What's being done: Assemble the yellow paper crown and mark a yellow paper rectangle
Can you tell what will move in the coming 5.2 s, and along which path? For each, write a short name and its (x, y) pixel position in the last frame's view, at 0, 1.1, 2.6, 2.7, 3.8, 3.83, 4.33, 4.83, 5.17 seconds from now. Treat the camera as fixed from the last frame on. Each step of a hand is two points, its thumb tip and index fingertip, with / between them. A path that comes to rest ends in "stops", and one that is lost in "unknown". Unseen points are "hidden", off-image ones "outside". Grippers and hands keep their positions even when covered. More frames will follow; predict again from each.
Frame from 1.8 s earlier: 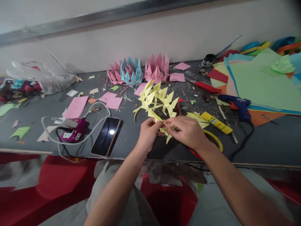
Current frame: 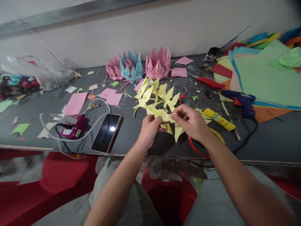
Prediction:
yellow paper crown: (158, 104) (157, 103) (156, 101) (156, 101) (158, 103) (158, 103) (153, 106) stops
folded yellow paper piece: (171, 117) (164, 121) (160, 120) (160, 119) (170, 118) (170, 118) (175, 113) (182, 113) (175, 140)
left hand: (163, 119)/(164, 116) (163, 113)/(159, 116) (160, 110)/(160, 113) (160, 111)/(160, 113) (161, 115)/(163, 112) (161, 115)/(163, 112) (163, 117)/(162, 114) (163, 115)/(161, 114) (160, 118)/(159, 114)
right hand: (171, 116)/(175, 117) (166, 124)/(163, 125) (162, 127)/(160, 128) (164, 124)/(161, 125) (170, 112)/(170, 113) (169, 112)/(170, 113) (176, 108)/(177, 106) (180, 107)/(180, 106) (174, 136)/(173, 134)

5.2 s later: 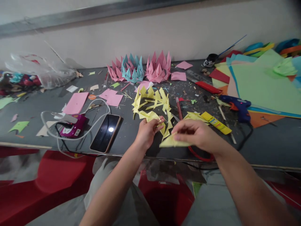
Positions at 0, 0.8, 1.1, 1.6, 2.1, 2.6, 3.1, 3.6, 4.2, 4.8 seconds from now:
folded yellow paper piece: (173, 142) (172, 168) stops
left hand: (159, 120)/(158, 116) (152, 115)/(159, 119) (154, 116)/(151, 122) (137, 128)/(138, 113) (122, 128)/(136, 119) (122, 125)/(132, 118) (145, 120)/(147, 117) (149, 115)/(149, 113) (152, 115)/(152, 114) (153, 113)/(154, 113)
right hand: (172, 138)/(171, 136) (167, 193)/(161, 189) (171, 132)/(160, 128) (169, 122)/(165, 125) (162, 117)/(161, 117) (161, 118)/(159, 117) (159, 117)/(159, 117) (163, 113)/(162, 114) (162, 115)/(160, 116) (165, 114)/(164, 117)

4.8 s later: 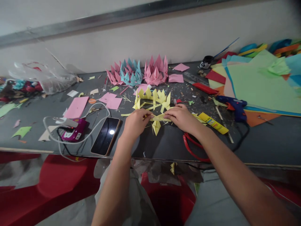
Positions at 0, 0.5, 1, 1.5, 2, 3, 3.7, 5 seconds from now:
left hand: (152, 116)/(152, 116) (152, 113)/(153, 115) (151, 114)/(152, 116) (154, 116)/(155, 117) (153, 117)/(154, 117) (153, 121)/(155, 118) (153, 122)/(155, 123) (156, 130)/(156, 129)
right hand: (164, 116)/(162, 119) (178, 101)/(170, 102) (172, 113)/(169, 107) (168, 116)/(164, 116) (166, 118)/(164, 118) (165, 120)/(163, 120) (162, 121)/(160, 121) (160, 129)/(156, 126)

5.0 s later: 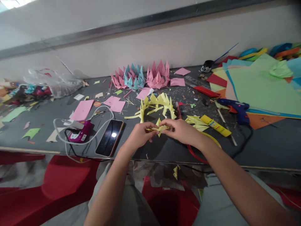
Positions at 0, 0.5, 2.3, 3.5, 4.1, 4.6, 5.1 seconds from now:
yellow paper crown: (157, 113) (157, 114) (151, 113) stops
yellow glue stick: (216, 126) (216, 126) (236, 134) (179, 143) (168, 139) (173, 130) (174, 129)
yellow glue stick cap: hidden hidden (139, 136) (130, 130) stops
blue hot glue gun: (238, 107) (238, 107) (238, 107) (238, 107) (238, 107) (244, 104) (250, 101)
left hand: (159, 132)/(158, 131) (157, 134)/(160, 134) (150, 138)/(147, 141) (151, 139)/(154, 139) (173, 142)/(176, 137) (175, 133)/(175, 133) (178, 134)/(174, 127)
right hand: (163, 131)/(159, 128) (164, 132)/(159, 130) (221, 139)/(211, 131) (183, 146)/(172, 144) (199, 131)/(190, 133) unknown

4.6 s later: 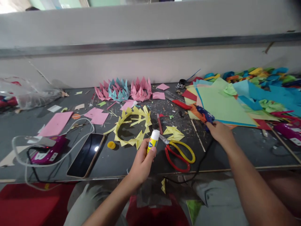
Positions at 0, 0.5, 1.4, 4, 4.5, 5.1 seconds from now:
yellow glue stick: (153, 143) (155, 141) (155, 142) (157, 144) stops
blue hot glue gun: (203, 120) (206, 117) (181, 135) hidden (184, 134) (185, 133)
left hand: (154, 146)/(155, 146) (157, 147)/(154, 140) (155, 149)/(153, 139) (158, 151)/(156, 141) stops

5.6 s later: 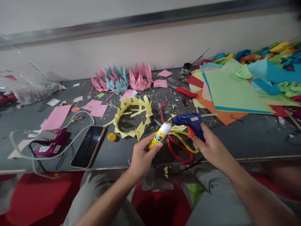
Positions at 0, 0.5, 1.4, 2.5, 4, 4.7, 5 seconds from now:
blue hot glue gun: (190, 122) (195, 121) (198, 121) (198, 120) (189, 124) stops
right hand: (190, 135)/(190, 129) (195, 134)/(197, 128) (198, 134)/(200, 126) (198, 135)/(200, 127) (187, 137)/(188, 134) stops

